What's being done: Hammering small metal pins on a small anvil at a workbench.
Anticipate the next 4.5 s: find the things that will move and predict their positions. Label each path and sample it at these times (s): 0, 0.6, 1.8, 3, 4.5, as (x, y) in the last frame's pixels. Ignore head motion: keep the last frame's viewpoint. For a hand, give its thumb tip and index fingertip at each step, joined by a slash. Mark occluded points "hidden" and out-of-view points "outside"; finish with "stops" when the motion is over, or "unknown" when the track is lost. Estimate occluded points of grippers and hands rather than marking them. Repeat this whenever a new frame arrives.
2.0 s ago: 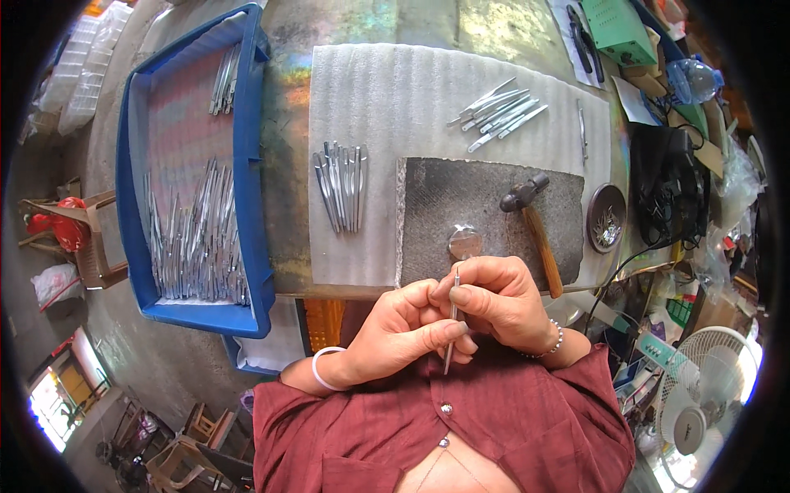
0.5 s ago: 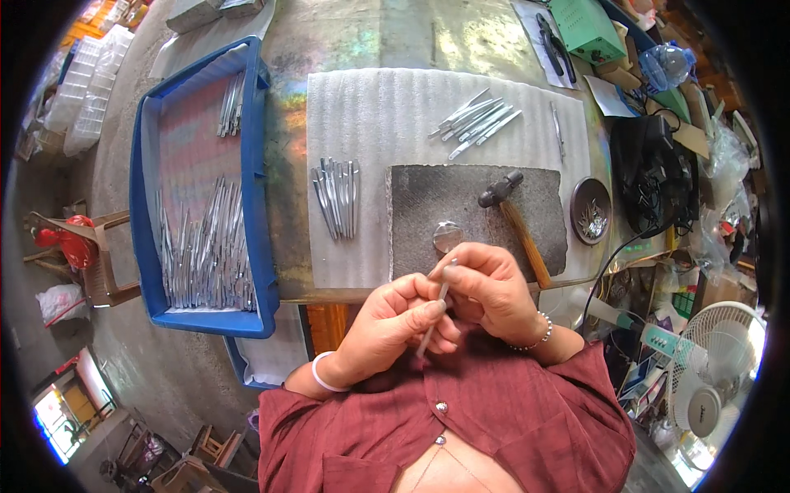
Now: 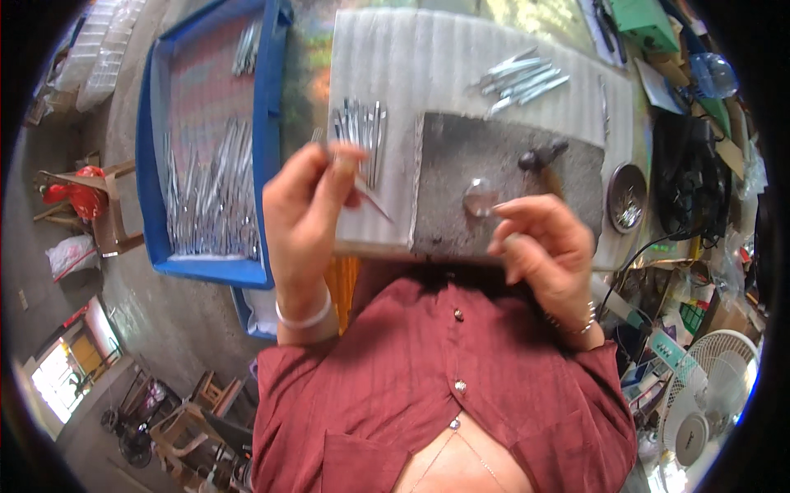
ball-peen hammer with wooden handle: (548, 179) (548, 179) (548, 179) (548, 179) (664, 215)
slim silver compass leg: (354, 180) (355, 141) hidden hidden hidden
left hand: (349, 158)/(358, 157) (364, 136)/(361, 120) outside (509, 58)/(498, 52) (418, 226)/(417, 213)
right hand: (505, 243)/(503, 204) (579, 203)/(582, 184) (539, 237)/(547, 215) (587, 438)/(559, 442) (644, 216)/(646, 209)

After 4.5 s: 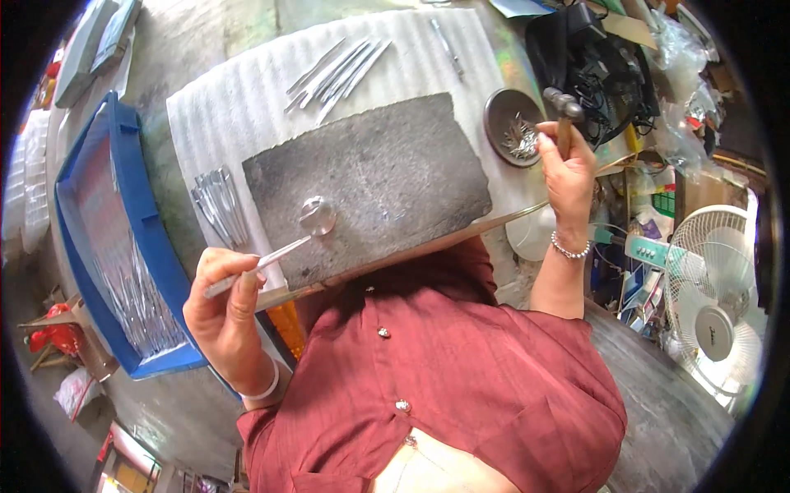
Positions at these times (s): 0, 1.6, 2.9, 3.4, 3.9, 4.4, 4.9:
ball-peen hammer with wooden handle: (564, 123) (524, 113) (372, 214) (409, 148) (425, 165) stops
slim silver compass leg: (258, 265) (239, 266) (271, 269) (224, 263) (211, 254) (218, 234) (234, 228)
left hand: (259, 274)/(251, 264) (248, 267)/(252, 245) (322, 274)/(317, 263) (239, 269)/(246, 261) (226, 258)/(227, 244) (245, 236)/(244, 223) (261, 227)/(263, 220)
right hand: (543, 136)/(542, 128) (493, 152)/(491, 141) (356, 268)/(354, 257) (414, 180)/(415, 141) outside outside outside

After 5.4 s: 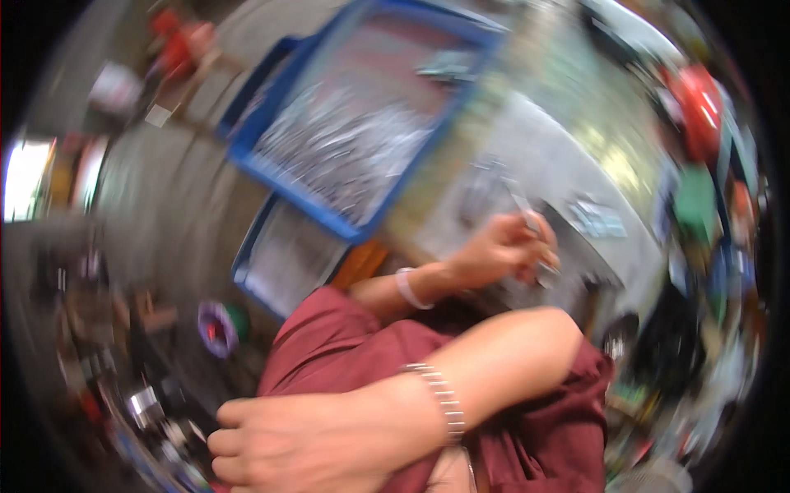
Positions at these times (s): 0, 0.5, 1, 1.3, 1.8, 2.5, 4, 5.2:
ball-peen hammer with wooden handle: (592, 302) (592, 302) (592, 302) (595, 305) (594, 297) (565, 264) (588, 302) (631, 319)
slim silver compass leg: (525, 212) (532, 215) (535, 222) (534, 222) (502, 221) (523, 237) (530, 250) (552, 296)
left hand: (545, 247)/(544, 247) (550, 247)/(547, 246) (551, 255)/(548, 252) (550, 257)/(548, 254) (521, 255)/(526, 254) (536, 266)/(538, 262) (542, 270)/(546, 270) (540, 284)/(552, 284)
right hand: outside (422, 399)/(431, 379) (617, 338)/(626, 320) (591, 336)/(605, 312) (569, 314)/(581, 297) (548, 288)/(571, 268) (565, 310)/(575, 303) (594, 350)/(619, 326)

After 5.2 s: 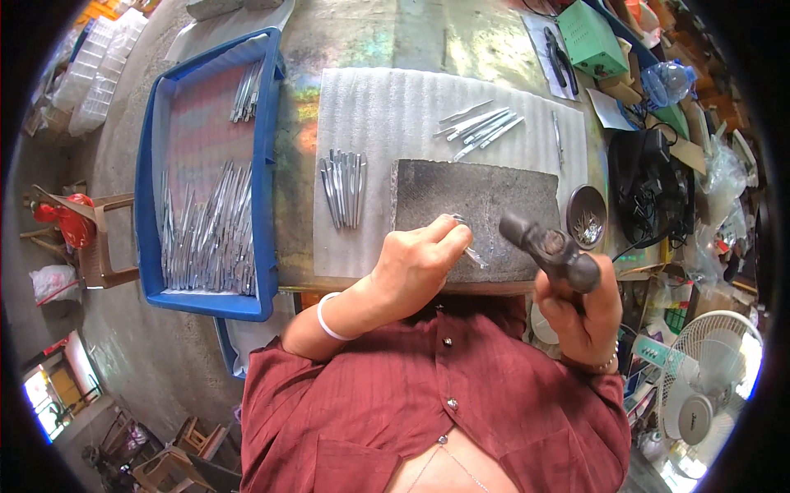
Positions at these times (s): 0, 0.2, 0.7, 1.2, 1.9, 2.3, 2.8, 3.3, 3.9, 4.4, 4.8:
ball-peen hammer with wooden handle: (553, 256) (557, 292) (571, 307) (693, 396) (521, 206) (516, 213) stops
slim silver compass leg: (469, 251) (465, 248) (466, 249) (472, 248) (399, 196) (416, 188) (418, 224) (456, 238) (456, 261) (456, 280) (456, 296)
silver compass leg with thumbscrew: (558, 139) (558, 139) (558, 139) (558, 139) (558, 139) (558, 139) (553, 121) (541, 248) (480, 254) (465, 276) (460, 294)
left hand: (449, 247)/(460, 240) (450, 244)/(460, 239) (451, 247)/(461, 240) (446, 242)/(461, 239) (414, 204)/(427, 217) (435, 209)/(439, 198) (433, 237)/(438, 229) (450, 255)/(463, 233) (458, 273)/(458, 261) (469, 274)/(460, 272) (475, 267)/(460, 285)
right hand: (536, 298)/(551, 258) (547, 324)/(558, 281) (560, 349)/(572, 309) (635, 413)/(638, 362) (531, 242)/(537, 205) (541, 227)/(546, 200) (557, 128)/(560, 114) (542, 232)/(538, 231) (470, 265)/(478, 251) (475, 251)/(481, 258) (471, 235)/(475, 252)

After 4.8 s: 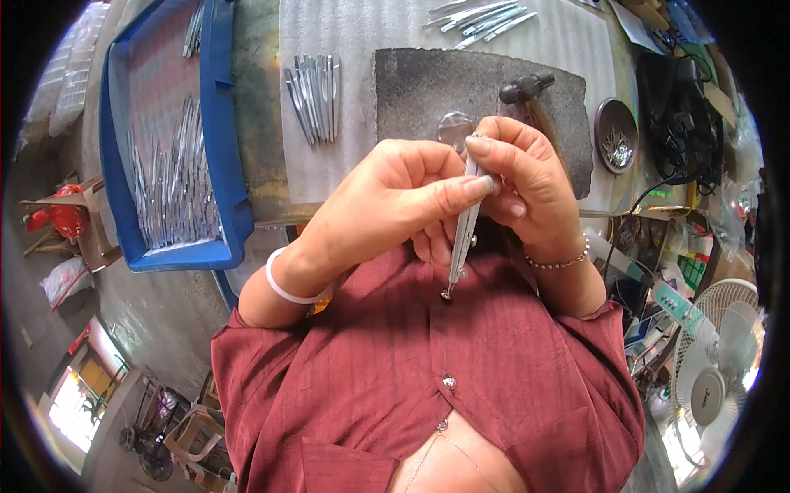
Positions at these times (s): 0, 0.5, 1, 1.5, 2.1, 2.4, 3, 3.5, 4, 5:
slim silver compass leg: (462, 222) (479, 240) (488, 238) (489, 234) (527, 230) (530, 228) (533, 233) (540, 228) (540, 224) (526, 208)
silver compass leg with thumbscrew: (468, 219) (485, 237) (495, 242) (494, 239) (526, 235) (527, 231) (529, 238) (535, 230) (533, 226) (524, 214)
left hand: (488, 181)/(468, 207) (513, 209)/(491, 227) (502, 197)/(494, 227) (498, 188)/(496, 215) (548, 191)/(531, 221) (548, 185)/(533, 216) (558, 198)/(534, 222) (567, 195)/(543, 214) (568, 198)/(541, 213) (539, 204)/(519, 199)
right hand: (480, 138)/(487, 161) (512, 162)/(510, 180) (513, 167)/(512, 187) (516, 167)/(513, 187) (557, 169)/(552, 191) (558, 168)/(552, 188) (567, 177)/(557, 189) (575, 169)/(566, 181) (571, 165)/(564, 177) (565, 143)/(553, 157)

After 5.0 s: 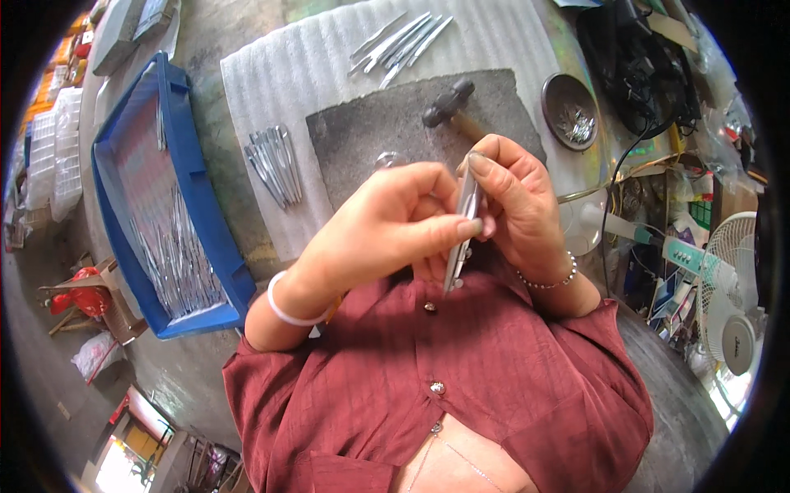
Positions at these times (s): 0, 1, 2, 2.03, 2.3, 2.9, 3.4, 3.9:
ball-peen hammer with wooden handle: (462, 121) (463, 123) (461, 133) (458, 130) (412, 199) (461, 233) (452, 240) (469, 113)
slim silver compass leg: (459, 228) (330, 189) (345, 185) (352, 189) (372, 192) (415, 199) (403, 191) (281, 160)
silver compass leg with thumbscrew: (465, 232) (494, 32) stops
left hand: (469, 222)/(453, 221) (375, 194)/(373, 181) (376, 185)/(375, 176) (377, 187)/(377, 176) (399, 213)/(402, 186) (397, 199)/(401, 184) (390, 191)/(397, 179) (308, 167)/(329, 164)
right hand: (484, 153)/(477, 170) (486, 169)/(484, 124) (481, 170)/(475, 132) (475, 171)/(469, 134) (420, 231)/(418, 195) (502, 269)/(479, 217) (522, 285)/(514, 237) (503, 151)/(491, 104)

